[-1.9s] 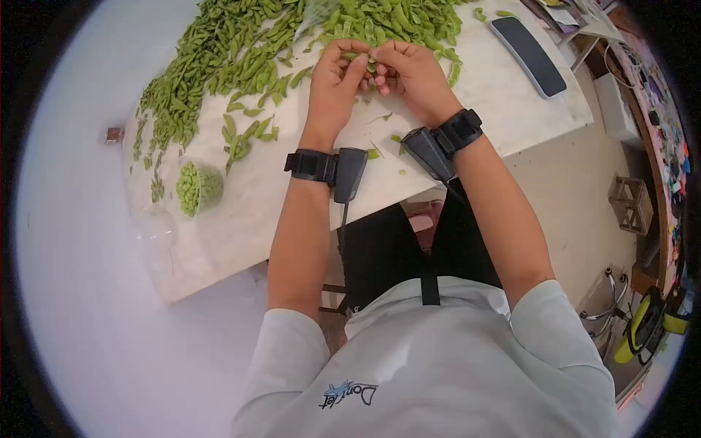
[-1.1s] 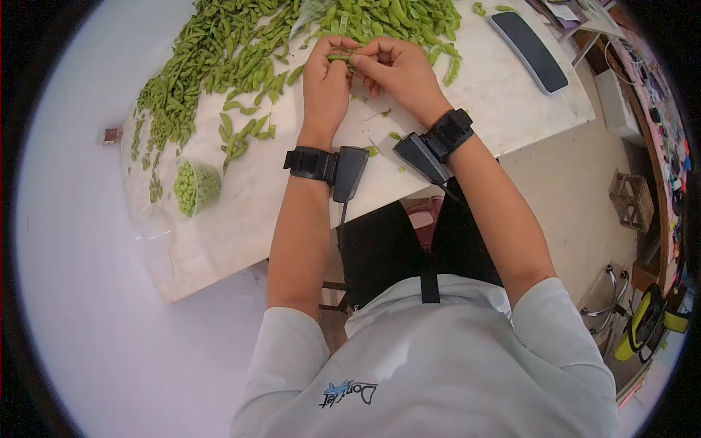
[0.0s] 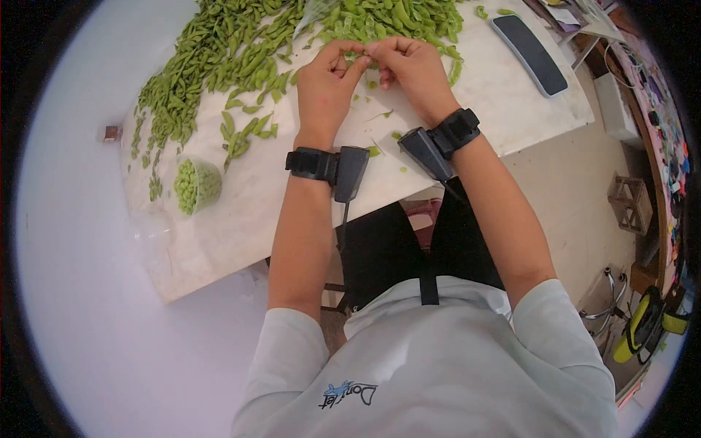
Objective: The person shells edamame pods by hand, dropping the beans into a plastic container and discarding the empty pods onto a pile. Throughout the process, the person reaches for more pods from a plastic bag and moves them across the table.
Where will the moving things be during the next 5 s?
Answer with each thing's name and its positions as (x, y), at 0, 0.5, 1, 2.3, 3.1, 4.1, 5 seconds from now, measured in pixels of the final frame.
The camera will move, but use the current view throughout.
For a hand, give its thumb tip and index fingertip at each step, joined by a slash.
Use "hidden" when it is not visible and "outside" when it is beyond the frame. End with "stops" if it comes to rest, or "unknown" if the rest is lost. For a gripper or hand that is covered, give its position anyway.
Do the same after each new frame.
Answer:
green edamame pod: hidden hidden hidden (355, 54) (363, 59) (364, 64) (359, 70)
left hand: (365, 62)/(358, 55) (347, 53)/(348, 57) (155, 153)/(162, 155) (349, 39)/(348, 39) (358, 55)/(354, 47) (356, 57)/(353, 45) (347, 50)/(356, 50)
right hand: (372, 49)/(369, 58) (371, 47)/(372, 60) (364, 55)/(367, 66) (363, 55)/(362, 54) (370, 51)/(370, 68) (368, 55)/(367, 61) (364, 60)/(362, 63)

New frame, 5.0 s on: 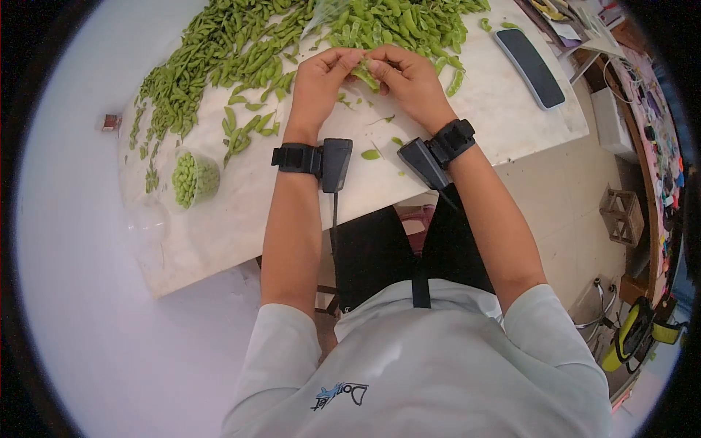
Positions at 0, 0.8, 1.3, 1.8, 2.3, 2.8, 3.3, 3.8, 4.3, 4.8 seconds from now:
green edamame pod: (365, 74) (366, 60) (370, 65) (373, 59) (382, 54) hidden hidden hidden hidden hidden
green edamame pod: hidden hidden hidden hidden hidden hidden hidden hidden (256, 67) (358, 48)
left hand: (355, 54)/(364, 55) (350, 48)/(356, 47) (364, 59)/(361, 52) (368, 67)/(366, 55) (347, 52)/(339, 44) (166, 174)/(160, 166) (264, 81)/(265, 73) (280, 72)/(270, 66) (274, 62)/(270, 55) (360, 55)/(358, 43)
right hand: (371, 65)/(368, 67) (378, 53)/(375, 50) (375, 63)/(374, 62) (378, 60)/(376, 64) (392, 51)/(387, 47) (408, 46)/(394, 57) (402, 41)/(398, 69) (389, 44)/(391, 74) (379, 55)/(375, 64) (379, 58)/(373, 54)

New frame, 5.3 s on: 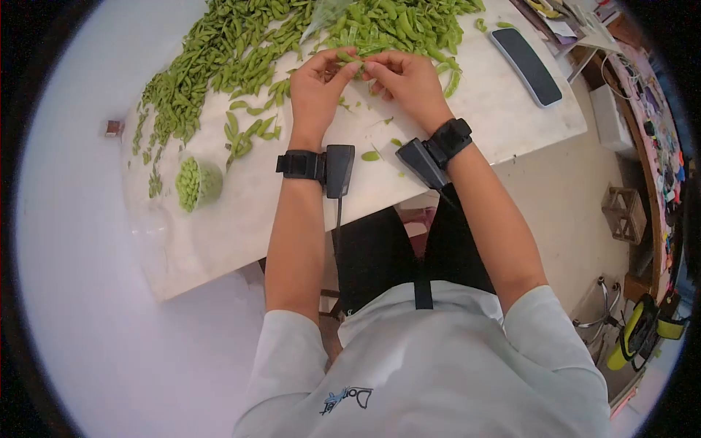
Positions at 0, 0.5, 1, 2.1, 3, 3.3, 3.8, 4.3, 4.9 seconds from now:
green edamame pod: (355, 60) (363, 67) (365, 76) (383, 55) hidden hidden hidden hidden hidden
left hand: (356, 68)/(351, 53) (357, 74)/(360, 59) (363, 74)/(370, 61) (328, 54)/(334, 43) (348, 58)/(360, 46) (347, 58)/(359, 49) (347, 61)/(361, 52) (348, 67)/(358, 55) (353, 68)/(363, 56)
right hand: (371, 67)/(367, 70) (373, 67)/(375, 77) (383, 59)/(380, 73) (378, 56)/(375, 60) (367, 63)/(363, 74) (368, 64)/(363, 75) (367, 66)/(361, 73) (365, 69)/(362, 80) (370, 64)/(370, 88)

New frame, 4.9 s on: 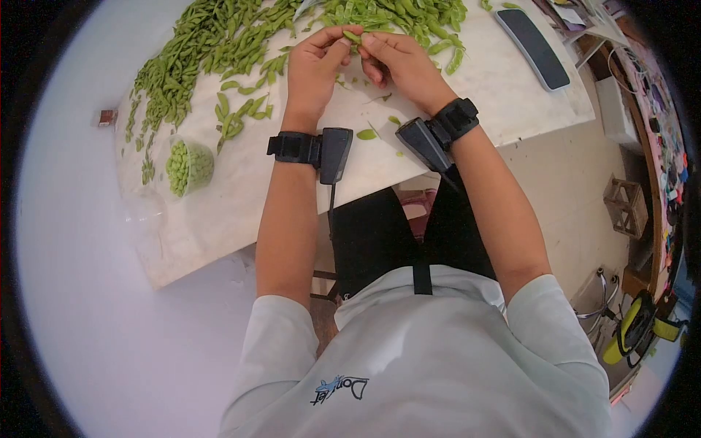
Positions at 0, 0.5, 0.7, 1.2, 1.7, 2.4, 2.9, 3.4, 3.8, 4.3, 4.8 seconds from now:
green edamame pod: (354, 37) (360, 38) (362, 37) (363, 38) (368, 42) (372, 43) (370, 34) hidden hidden hidden hidden
left hand: (348, 42)/(358, 30) (352, 45)/(358, 34) (355, 45)/(360, 34) (352, 37)/(356, 40) (360, 41)/(360, 38) (363, 53)/(359, 43) (360, 45)/(357, 31) (161, 154)/(155, 149) (169, 125)/(173, 133) (366, 30)/(369, 29) (343, 31)/(347, 35)
right hand: (366, 37)/(365, 63) (376, 30)/(379, 65) (380, 27)/(381, 63) (377, 25)/(375, 56) (375, 29)/(376, 57) (376, 28)/(381, 58) (381, 22)/(378, 50) (377, 28)/(374, 55) (378, 27)/(374, 52) (373, 31)/(374, 53) (366, 37)/(365, 52)

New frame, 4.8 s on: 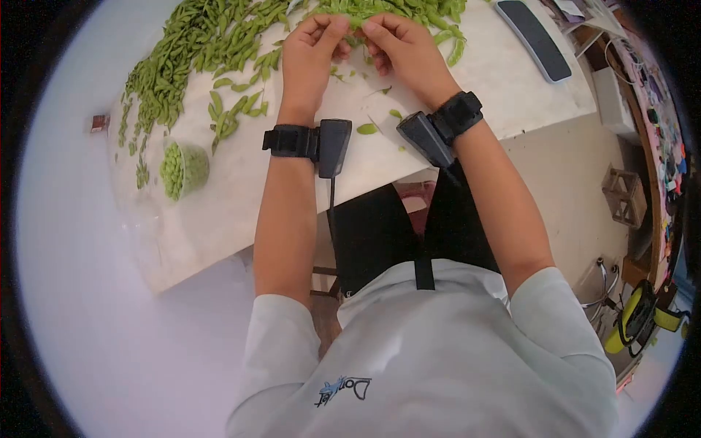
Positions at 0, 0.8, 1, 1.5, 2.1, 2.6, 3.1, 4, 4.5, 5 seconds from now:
green edamame pod: (356, 23) (363, 30) (360, 26) (352, 20) (347, 29) (353, 31) (352, 23) (348, 29) (342, 27) (350, 30)
left hand: (340, 23)/(345, 27) (353, 29)/(351, 30) (349, 28)/(348, 26) (345, 30)/(352, 23) (342, 34)/(349, 25) (348, 35)/(354, 26) (354, 31)/(359, 20) (349, 34)/(358, 27) (342, 34)/(351, 33) (349, 33)/(354, 37)
right hand: (365, 28)/(364, 44) (374, 24)/(381, 51) (372, 23)/(377, 50) (366, 29)/(368, 48) (364, 32)/(368, 55) (370, 27)/(376, 54) (373, 23)/(375, 47) (365, 31)/(373, 56) (357, 37)/(358, 31) (363, 40)/(364, 39)

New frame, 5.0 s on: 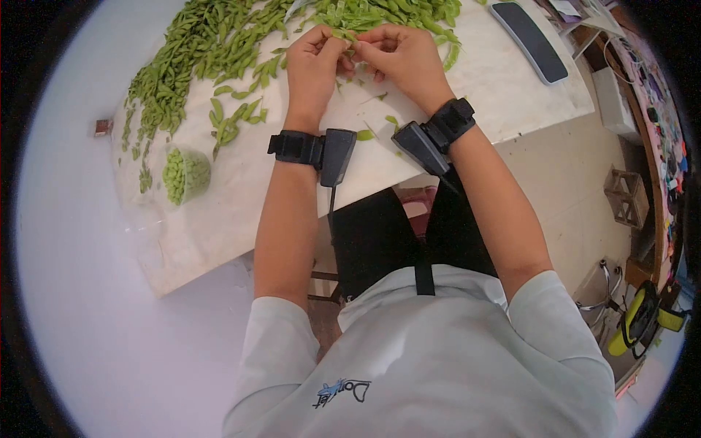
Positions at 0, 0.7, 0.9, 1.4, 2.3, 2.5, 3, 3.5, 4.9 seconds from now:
green edamame pod: (345, 37) (348, 40) (355, 36) (363, 39) (362, 37) (361, 39) (360, 36) (362, 39) hidden
left hand: (343, 41)/(349, 45) (349, 39)/(350, 33) (347, 42)/(350, 27) (357, 41)/(355, 30) (334, 32)/(337, 29) (333, 42)/(344, 39) (337, 33)/(349, 29) (365, 48)/(359, 37) (164, 168)/(159, 176)
right hand: (357, 47)/(359, 46) (363, 47)/(362, 55) (365, 42)/(365, 54) (368, 35)/(370, 47) (370, 33)/(368, 42) (370, 32)/(366, 41) (371, 34)/(365, 41) (372, 32)/(367, 38) (384, 32)/(374, 26)

